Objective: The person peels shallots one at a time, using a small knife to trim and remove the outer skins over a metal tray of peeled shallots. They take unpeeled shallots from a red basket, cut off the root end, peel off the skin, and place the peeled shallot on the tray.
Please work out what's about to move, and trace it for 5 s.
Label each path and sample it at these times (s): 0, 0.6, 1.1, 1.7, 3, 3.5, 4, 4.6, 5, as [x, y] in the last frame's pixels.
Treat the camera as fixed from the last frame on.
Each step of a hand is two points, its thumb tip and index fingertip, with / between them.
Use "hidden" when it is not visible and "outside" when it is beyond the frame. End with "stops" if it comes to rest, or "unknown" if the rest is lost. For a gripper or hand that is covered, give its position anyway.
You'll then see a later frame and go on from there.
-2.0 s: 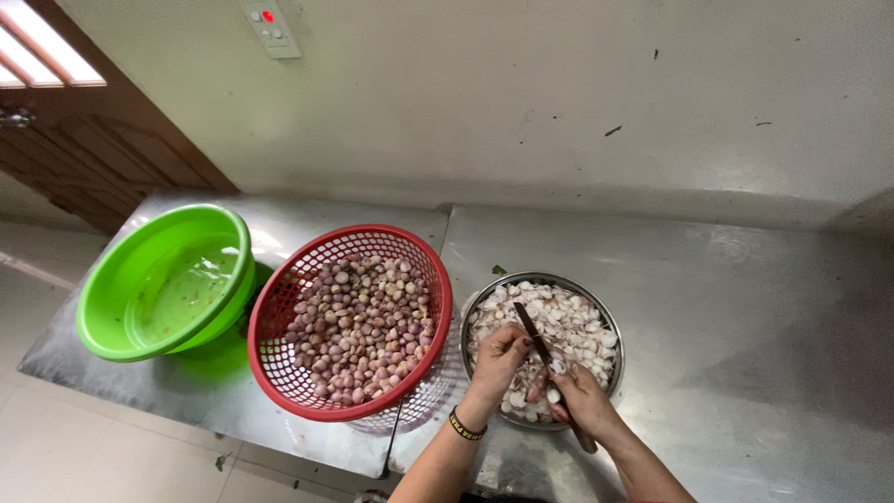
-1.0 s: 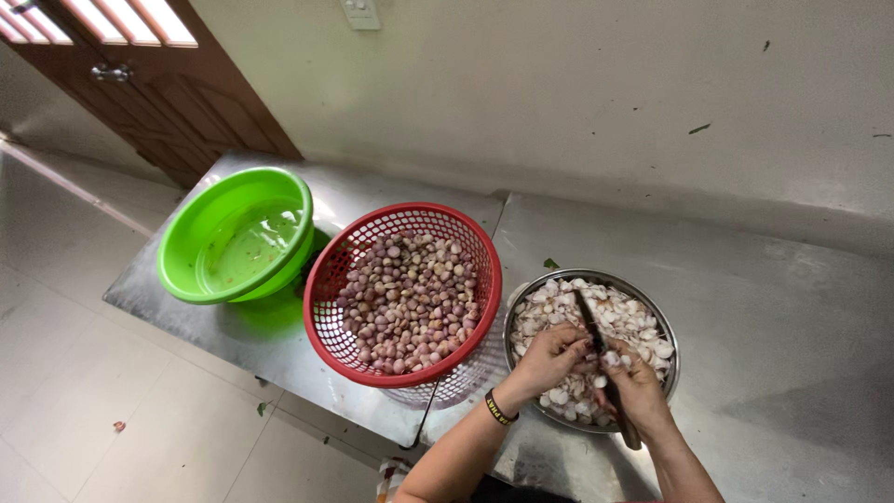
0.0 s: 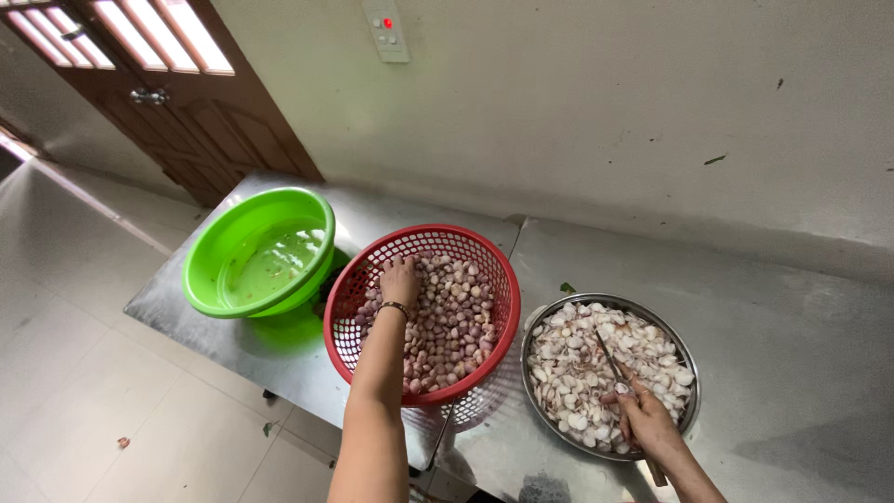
purple shallot: hidden hidden [586, 350] [603, 363] [603, 370] [605, 356] [604, 355] [601, 356] [606, 365]
left hand: [419, 266]/[414, 252] [439, 289]/[438, 282] [581, 358]/[586, 339] [603, 353]/[608, 345] [605, 367]/[607, 366] [607, 354]/[612, 351] [605, 349]/[608, 347] [604, 350]/[607, 358] [608, 364]/[618, 364]
right hand: [619, 393]/[619, 366] [612, 403]/[612, 376] [629, 395]/[628, 364] [626, 407]/[623, 368] [620, 409]/[616, 364] [624, 402]/[624, 371] [622, 396]/[614, 376] [622, 393]/[620, 366] [644, 387]/[626, 396]

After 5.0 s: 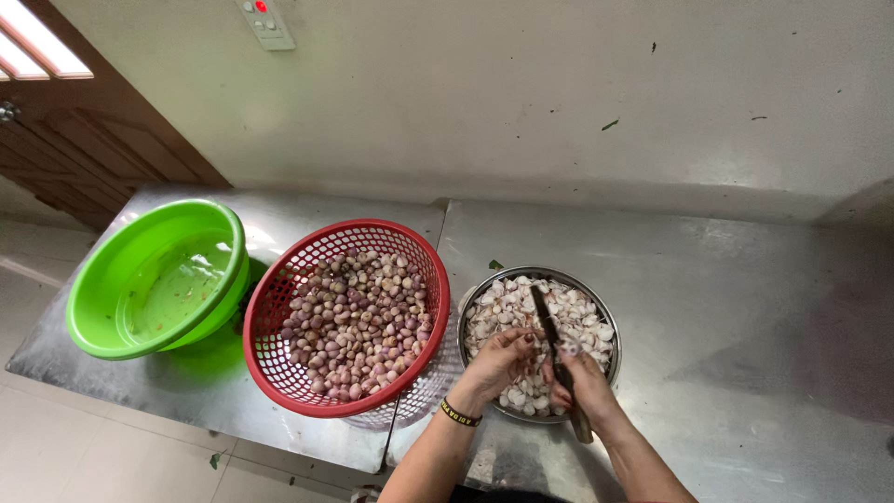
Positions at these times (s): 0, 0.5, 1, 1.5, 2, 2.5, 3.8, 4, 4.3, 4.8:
small knife with wooden handle: [557, 356] [548, 370] [544, 360] [546, 369] [543, 361] [547, 373] [543, 365] [539, 360] [545, 369] [543, 362]
left hand: [530, 337]/[539, 335] [523, 331]/[531, 324] [525, 338]/[533, 336] [521, 336]/[530, 322] [525, 341]/[532, 340] [520, 341]/[528, 332] [523, 347]/[529, 343] [521, 341]/[525, 337] [520, 331]/[525, 329] [529, 343]/[534, 353]
right hand: [566, 352]/[551, 364] [548, 379]/[542, 346] [543, 366]/[536, 340] [543, 372]/[536, 384] [544, 363]/[535, 337] [543, 374]/[538, 382] [539, 374]/[534, 341] [538, 366]/[527, 355] [548, 365]/[538, 383] [542, 364]/[536, 380]

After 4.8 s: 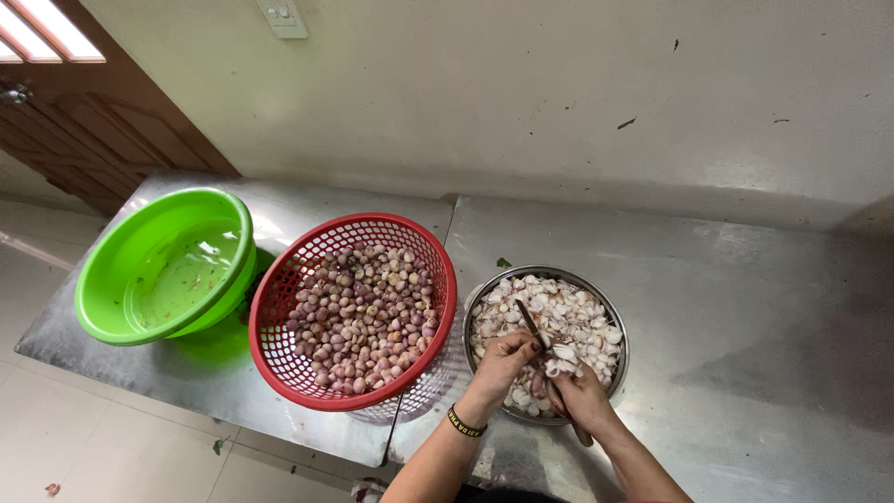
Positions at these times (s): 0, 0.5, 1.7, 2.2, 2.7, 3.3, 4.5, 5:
purple shallot: hidden hidden hidden hidden hidden [458, 298] [538, 350] [523, 347]
left hand: [537, 346]/[542, 355] [529, 335]/[531, 336] [535, 345]/[534, 350] [539, 345]/[540, 340] [370, 276]/[371, 260] [455, 305]/[465, 296] [536, 352]/[543, 351] [526, 351]/[531, 350]
right hand: [549, 367]/[542, 382] [554, 369]/[540, 396] [560, 373]/[549, 367] [560, 353]/[548, 346] [565, 353]/[545, 373] [549, 368]/[536, 386] [550, 372]/[552, 370] [548, 400]/[553, 387]

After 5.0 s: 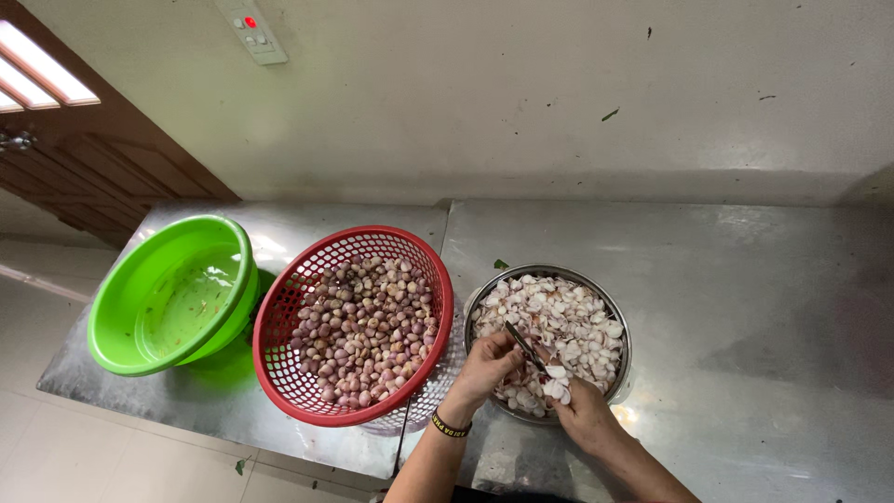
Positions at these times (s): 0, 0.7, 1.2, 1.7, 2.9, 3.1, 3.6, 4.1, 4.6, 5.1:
small knife with wooden handle: [548, 374] [549, 371] [546, 358] [549, 367] [551, 364] [548, 359] [552, 365] [547, 356] [553, 362] [548, 351]
left hand: [522, 352]/[527, 350] [523, 340]/[529, 342] [527, 352]/[533, 351] [523, 345]/[529, 346] [530, 347]/[536, 348] [525, 342]/[533, 337] [524, 337]/[531, 333] [526, 339]/[533, 339] [524, 330]/[531, 331] [525, 332]/[534, 330]
right hand: [548, 399]/[553, 386] [551, 390]/[551, 391] [549, 381]/[542, 355] [553, 388]/[549, 387] [546, 374]/[541, 355] [545, 361]/[542, 374] [545, 377]/[546, 392] [539, 355]/[534, 372] [548, 365]/[542, 378] [546, 357]/[540, 371]

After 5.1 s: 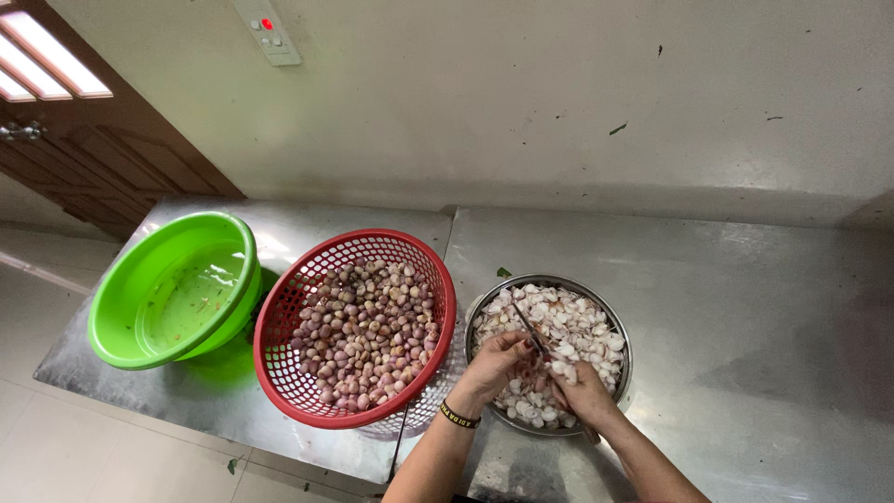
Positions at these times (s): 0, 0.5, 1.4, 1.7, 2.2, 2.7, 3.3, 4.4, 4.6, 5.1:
right hand: [547, 368]/[541, 382] [547, 372]/[544, 391] [553, 380]/[551, 393] [546, 376]/[545, 392] [543, 376]/[531, 363] [548, 376]/[543, 381] [548, 385]/[541, 380] [547, 374]/[543, 365] [542, 365]/[533, 350] [546, 370]/[545, 382]

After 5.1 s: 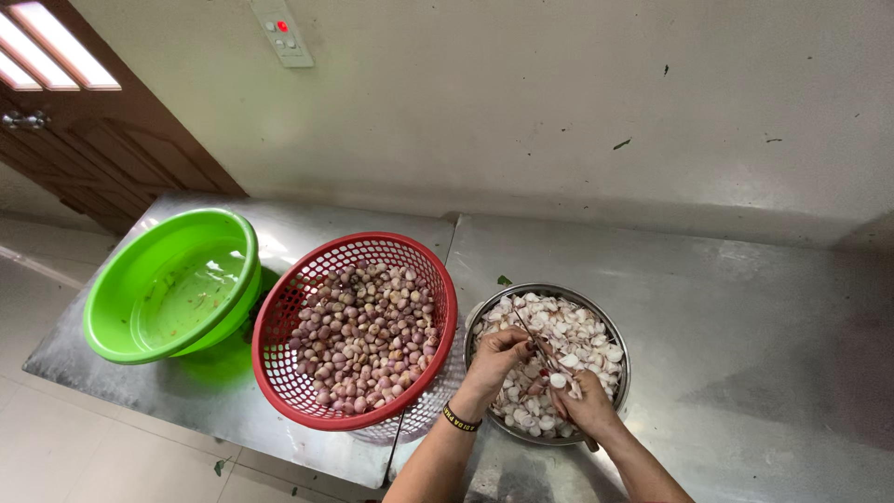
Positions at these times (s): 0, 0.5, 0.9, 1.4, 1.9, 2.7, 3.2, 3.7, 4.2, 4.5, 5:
small knife with wooden handle: [552, 372] [550, 370] [553, 374] [547, 368] [555, 379] [552, 378] [551, 375] [559, 375] [570, 377] [573, 358] [567, 382]
purple shallot: hidden hidden hidden hidden hidden hidden hidden hidden hidden [362, 315] [483, 335]
left hand: [533, 344]/[537, 343] [533, 343]/[538, 344] [537, 347]/[540, 348] [536, 350]/[538, 352] [535, 345]/[539, 348] [526, 340]/[537, 347] [532, 351]/[549, 359] [519, 372]/[523, 361] [387, 317]/[389, 308] [370, 324]/[368, 317] [473, 338]/[487, 330]
right hand: [546, 379]/[544, 391] [551, 374]/[540, 351] [547, 378]/[547, 394] [545, 372]/[539, 345] [554, 382]/[546, 374] [543, 380]/[545, 395] [550, 374]/[544, 344] [549, 370]/[550, 358] [554, 379]/[558, 354] [566, 364]/[569, 358] [552, 379]/[558, 345]

